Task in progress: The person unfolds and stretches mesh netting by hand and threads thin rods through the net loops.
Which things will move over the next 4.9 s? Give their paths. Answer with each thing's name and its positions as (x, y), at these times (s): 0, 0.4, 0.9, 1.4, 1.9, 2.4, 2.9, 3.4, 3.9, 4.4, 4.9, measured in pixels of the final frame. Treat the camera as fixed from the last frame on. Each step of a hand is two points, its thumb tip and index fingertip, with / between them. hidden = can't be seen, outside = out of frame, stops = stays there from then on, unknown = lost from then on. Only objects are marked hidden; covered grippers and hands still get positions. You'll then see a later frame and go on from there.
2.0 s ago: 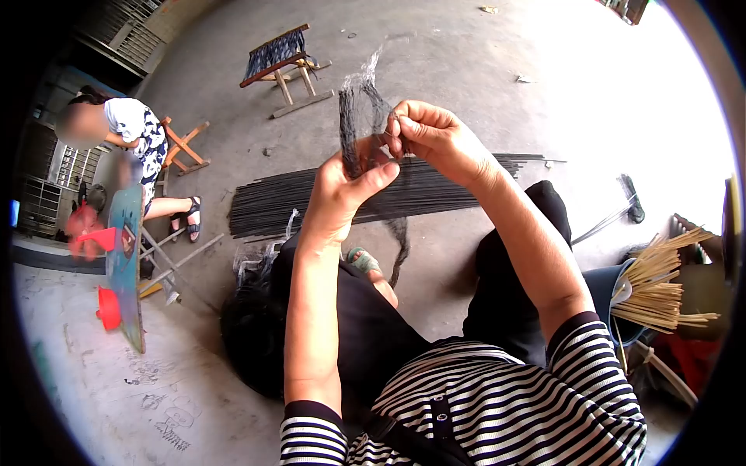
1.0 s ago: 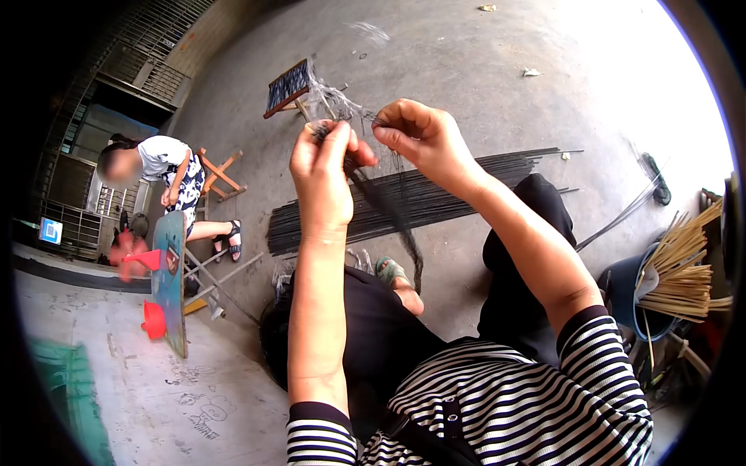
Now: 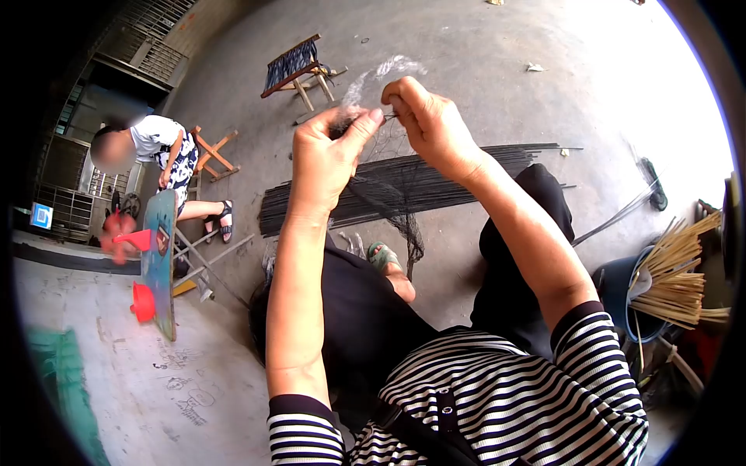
black mesh net with white edge: (379, 181) (337, 190) (343, 196) (310, 276) (410, 159) (398, 165) (392, 152) (394, 146) (396, 144) (393, 146) (376, 159)
left hand: (376, 116)/(373, 118) (318, 88)/(330, 97) (260, 129)/(280, 140) (298, 167)/(289, 163) (405, 201)/(410, 203) (404, 206)/(405, 208) (399, 186)/(401, 186) (403, 178)/(405, 178) (406, 176)/(409, 176) (409, 182)/(412, 183) (389, 173)/(392, 175)
right hand: (393, 99)/(392, 94) (351, 160)/(359, 143) (421, 78)/(416, 97) (288, 245)/(308, 220) (424, 90)/(434, 97) (420, 124)/(421, 122) (422, 129)/(414, 106) (426, 130)/(422, 111) (428, 120)/(423, 100) (419, 104)/(419, 94) (398, 164)/(405, 172)

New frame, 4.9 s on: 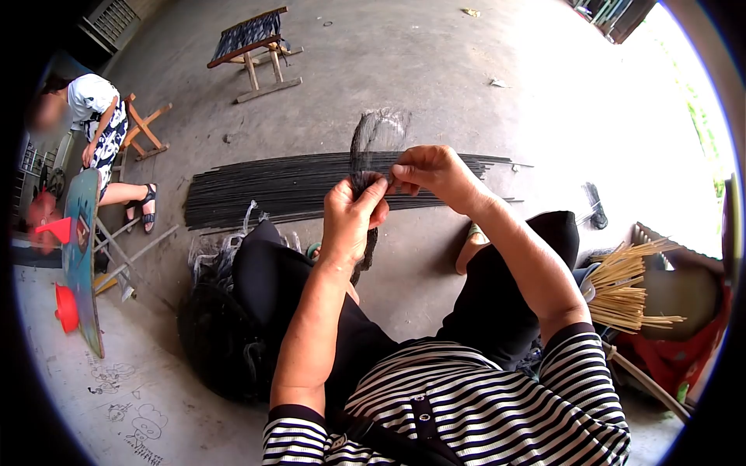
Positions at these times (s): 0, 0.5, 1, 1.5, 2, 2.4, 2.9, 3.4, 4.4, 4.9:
black mesh net with white edge: (367, 161) (336, 162) (336, 162) (360, 172) (358, 171) (305, 170) (277, 177) (301, 167) (274, 188) (304, 173)
thin black rod: hidden hidden hidden hidden hidden hidden hidden hidden (440, 115) (443, 207)
left hand: (383, 181)/(384, 183) (348, 170)/(353, 174) (349, 172)/(355, 178) (372, 183)/(379, 191) (377, 187)/(377, 192) (308, 179)/(317, 189) (298, 189)/(305, 188) (320, 179)/(328, 180) (287, 177)/(291, 188) (325, 172)/(328, 179)
right hand: (395, 171)/(397, 180) (393, 172)/(398, 183) (392, 163)/(393, 172) (388, 172)/(390, 175) (385, 169)/(386, 178) (334, 178)/(340, 185) (383, 155)/(384, 137) (382, 170)/(383, 171) (471, 151)/(472, 152) (398, 190)/(389, 185)

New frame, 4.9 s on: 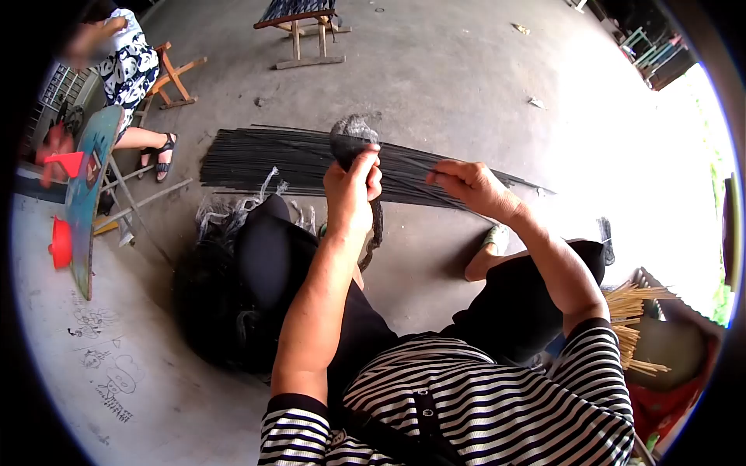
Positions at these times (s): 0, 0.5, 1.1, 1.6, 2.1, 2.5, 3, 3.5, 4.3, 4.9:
black mesh net with white edge: (351, 143) (362, 141) (353, 136) (384, 142) (347, 134) (389, 150) (359, 139) (368, 141) (363, 138) (332, 142)
thin black rod: (480, 207) (432, 174) (521, 199) (522, 204) (520, 188) (516, 201) (515, 200) (520, 210) (522, 210) (512, 205)
left hand: (373, 147)/(374, 155) (389, 149)/(389, 158) (385, 150)/(387, 149) (400, 164)/(407, 169) (367, 144)/(376, 147) (397, 163)/(405, 167) (369, 148)/(378, 151) (377, 152)/(384, 155) (367, 146)/(376, 150) (346, 144)/(355, 144)
right hand: (439, 182)/(430, 175) (436, 187)/(425, 180) (442, 169)/(431, 155) (441, 168)/(420, 137) (445, 170)/(428, 154) (427, 164)/(418, 140) (432, 173)/(419, 137) (431, 176)/(420, 136) (432, 172)/(421, 148) (431, 179)/(409, 152)

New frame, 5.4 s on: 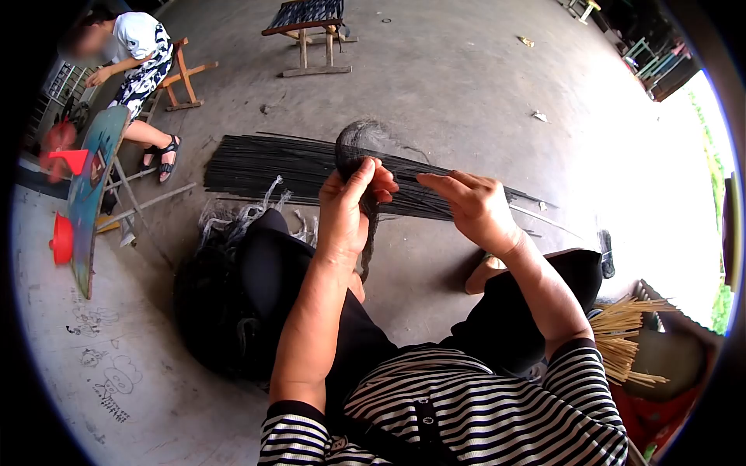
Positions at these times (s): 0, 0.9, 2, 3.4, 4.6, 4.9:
black mesh net with white edge: (356, 151) (362, 150) (395, 179) (415, 177) (416, 172) (393, 174)
thin black rod: (516, 209) (513, 207) (510, 215) (509, 220) (508, 216) (506, 194)
left hand: (370, 161)/(377, 165) (361, 162)/(371, 164) (381, 172)/(393, 175) (386, 169)/(395, 165) (382, 169)/(392, 171) (358, 162)/(370, 164)
right hand: (447, 189)/(428, 177) (443, 182)/(423, 171) (432, 169)/(418, 143) (435, 167)/(413, 144) (432, 163)/(417, 150) (430, 174)/(418, 165)

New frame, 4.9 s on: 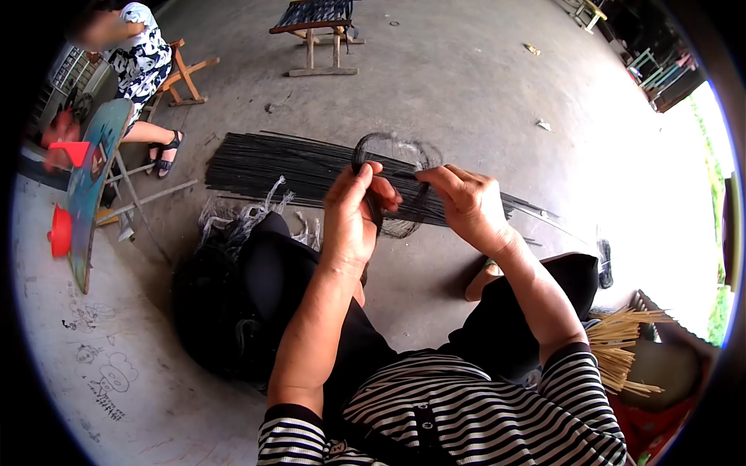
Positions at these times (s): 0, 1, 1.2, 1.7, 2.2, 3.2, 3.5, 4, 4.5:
black mesh net with white edge: (402, 181) (405, 198) (420, 200) (452, 204) (427, 193) (426, 193) (428, 186) (424, 192) (424, 195)
thin black rod: (514, 205) (512, 204) (511, 221) (550, 236) (524, 210) (517, 210) (518, 227) (520, 230) (516, 225)
left hand: (367, 168)/(379, 170) (368, 170)/(379, 173) (399, 184)/(407, 189) (356, 192)/(360, 181) (375, 173)/(382, 177) (368, 168)/(377, 168) (383, 172)/(395, 174) (367, 166)/(379, 166) (358, 165)/(371, 163)
right hand: (439, 182)/(427, 172) (435, 180)/(423, 173) (424, 181)/(413, 166) (474, 178)/(461, 163) (458, 193)/(437, 182) (444, 185)/(428, 173) (444, 178)/(427, 151) (438, 176)/(425, 159) (437, 179)/(420, 159)

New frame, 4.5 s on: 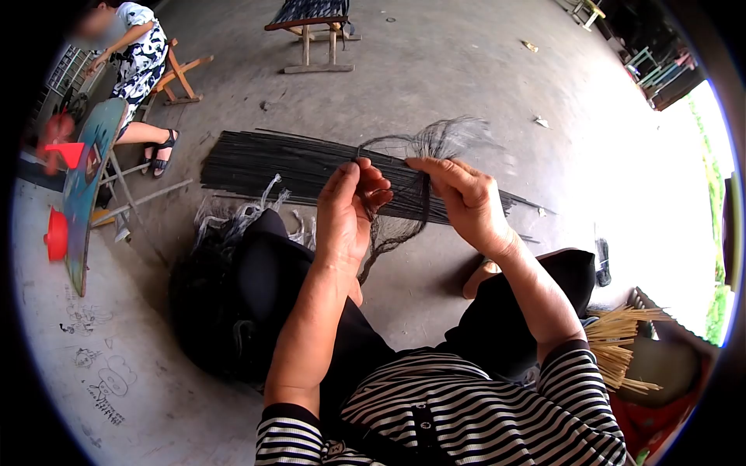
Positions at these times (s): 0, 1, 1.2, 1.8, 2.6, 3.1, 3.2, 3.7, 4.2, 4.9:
black mesh net with white edge: (422, 196) (440, 194) (438, 197) (425, 195) (428, 190) (437, 199) (443, 200) (461, 206) (451, 205) (436, 212)
thin black rod: (515, 227) (450, 145) (448, 152) (523, 219) (518, 230) (533, 241) (534, 241) (468, 167) (543, 221) (530, 222)
left hand: (353, 165)/(367, 163) (329, 160)/(348, 163) (333, 162)/(349, 164) (385, 174)/(397, 175) (398, 173)/(410, 182) (371, 159)/(384, 160) (357, 155)/(369, 157) (303, 163)/(313, 164) (389, 176)/(396, 171) (385, 175)/(394, 176)
right hand: (435, 179)/(417, 160) (465, 162)/(454, 146) (465, 167)/(453, 153) (450, 179)/(442, 165) (442, 178)/(423, 155) (453, 185)/(438, 163) (461, 186)/(445, 163) (489, 183)/(474, 168) (470, 187)/(458, 170) (458, 191)/(444, 175)

